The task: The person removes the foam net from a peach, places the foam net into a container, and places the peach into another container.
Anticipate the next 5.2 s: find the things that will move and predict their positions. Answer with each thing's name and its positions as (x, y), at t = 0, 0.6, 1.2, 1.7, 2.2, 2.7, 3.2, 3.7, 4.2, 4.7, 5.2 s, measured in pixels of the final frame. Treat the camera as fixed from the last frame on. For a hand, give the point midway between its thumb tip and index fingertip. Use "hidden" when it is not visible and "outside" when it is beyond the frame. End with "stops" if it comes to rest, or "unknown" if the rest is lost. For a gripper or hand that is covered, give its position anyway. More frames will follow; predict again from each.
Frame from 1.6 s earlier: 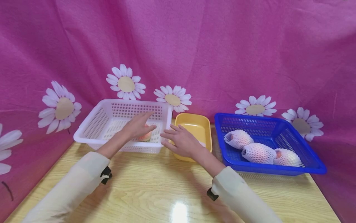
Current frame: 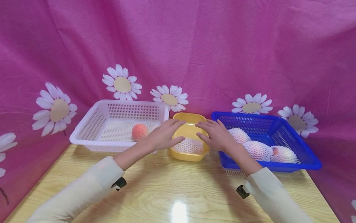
white foam net sleeve: (258, 151) (258, 151) (258, 151) (258, 151) (258, 151) (258, 151) (258, 151) (250, 144) stops
left hand: (187, 129) (198, 136) (207, 141) (214, 143) (220, 146) (226, 149) (230, 153) stops
right hand: (198, 129) (212, 131) (222, 132) (229, 133) (234, 136) (238, 139) (241, 143) (242, 147) (245, 149) stops

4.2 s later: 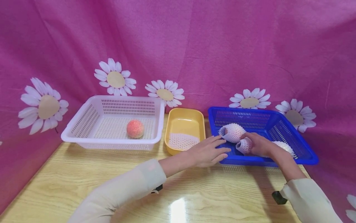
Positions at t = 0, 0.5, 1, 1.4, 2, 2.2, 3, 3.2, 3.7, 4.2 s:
pink and cream peach: (249, 146) (250, 145) (249, 145) (249, 144) (249, 143) (249, 141) (245, 135) (244, 134) (238, 134) (229, 134)
white foam net sleeve: (245, 146) (245, 145) (246, 145) (245, 145) (247, 143) (246, 141) (242, 134) (241, 133) (235, 132) (228, 132)
right hand: (242, 145) (244, 145) (244, 145) (244, 145) (245, 142) (245, 141) (240, 134) (239, 133) (234, 132) (228, 131)

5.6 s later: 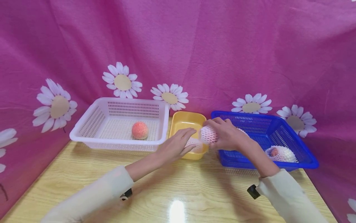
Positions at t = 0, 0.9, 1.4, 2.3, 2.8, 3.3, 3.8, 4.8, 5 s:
pink and cream peach: (211, 134) (199, 147) (197, 152) (192, 165) (189, 168) stops
white foam net sleeve: (209, 134) (197, 147) (195, 152) (191, 165) (187, 168) (187, 170) (187, 170) (190, 170) (191, 170)
left hand: (198, 137) (192, 144) (190, 151) (186, 162) (183, 165) (184, 168) (183, 168) (180, 166) (178, 165)
right hand: (207, 135) (198, 146) (196, 151) (191, 163) (188, 167) (188, 168) (185, 168) (193, 166) (197, 167)

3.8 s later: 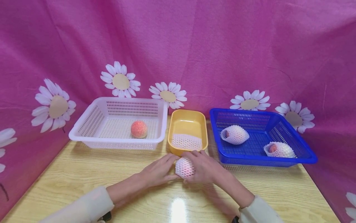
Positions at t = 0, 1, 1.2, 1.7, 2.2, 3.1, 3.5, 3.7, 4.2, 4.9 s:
left hand: (183, 166) (179, 164) (177, 163) (171, 161) (165, 160) (167, 160) (172, 160) (174, 161) (178, 163) (182, 163)
right hand: (184, 166) (193, 164) (196, 164) (204, 166) (210, 166) (211, 168) (206, 166) (203, 166) (193, 165) (189, 166)

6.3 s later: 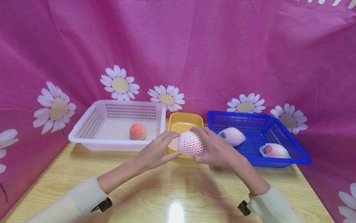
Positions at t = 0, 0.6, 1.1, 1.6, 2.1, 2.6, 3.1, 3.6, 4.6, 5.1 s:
pink and cream peach: (192, 144) (192, 142) (190, 142) (190, 143) (188, 140) (184, 138) (178, 135) (173, 133) (170, 133) (167, 133)
white foam net sleeve: (191, 144) (191, 142) (190, 142) (189, 143) (189, 141) (187, 140) (186, 135) (185, 131) stops
left hand: (183, 144) (183, 141) (185, 142) (187, 143) (186, 141) (184, 140) (179, 136) (176, 134) (171, 134) (169, 135)
right hand: (193, 143) (194, 141) (191, 141) (191, 141) (190, 140) (191, 139) (191, 134) (191, 129) stops

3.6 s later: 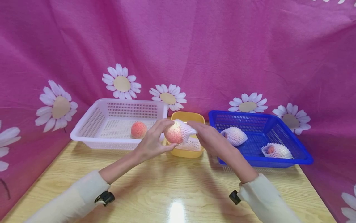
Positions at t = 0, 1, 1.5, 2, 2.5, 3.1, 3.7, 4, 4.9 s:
pink and cream peach: (175, 133) (171, 132) (169, 133) (166, 132) (165, 132) (163, 132) (161, 131) (158, 129) (146, 122)
white foam net sleeve: (186, 130) (184, 126) (184, 128) (181, 135) (179, 138) stops
left hand: (178, 133) (172, 133) (170, 134) (168, 133) (167, 133) (166, 133) (163, 132) (161, 131) (149, 123)
right hand: (193, 128) (193, 124) (193, 127) (190, 134) (187, 141) (184, 139) (187, 142) (187, 139) (179, 130)

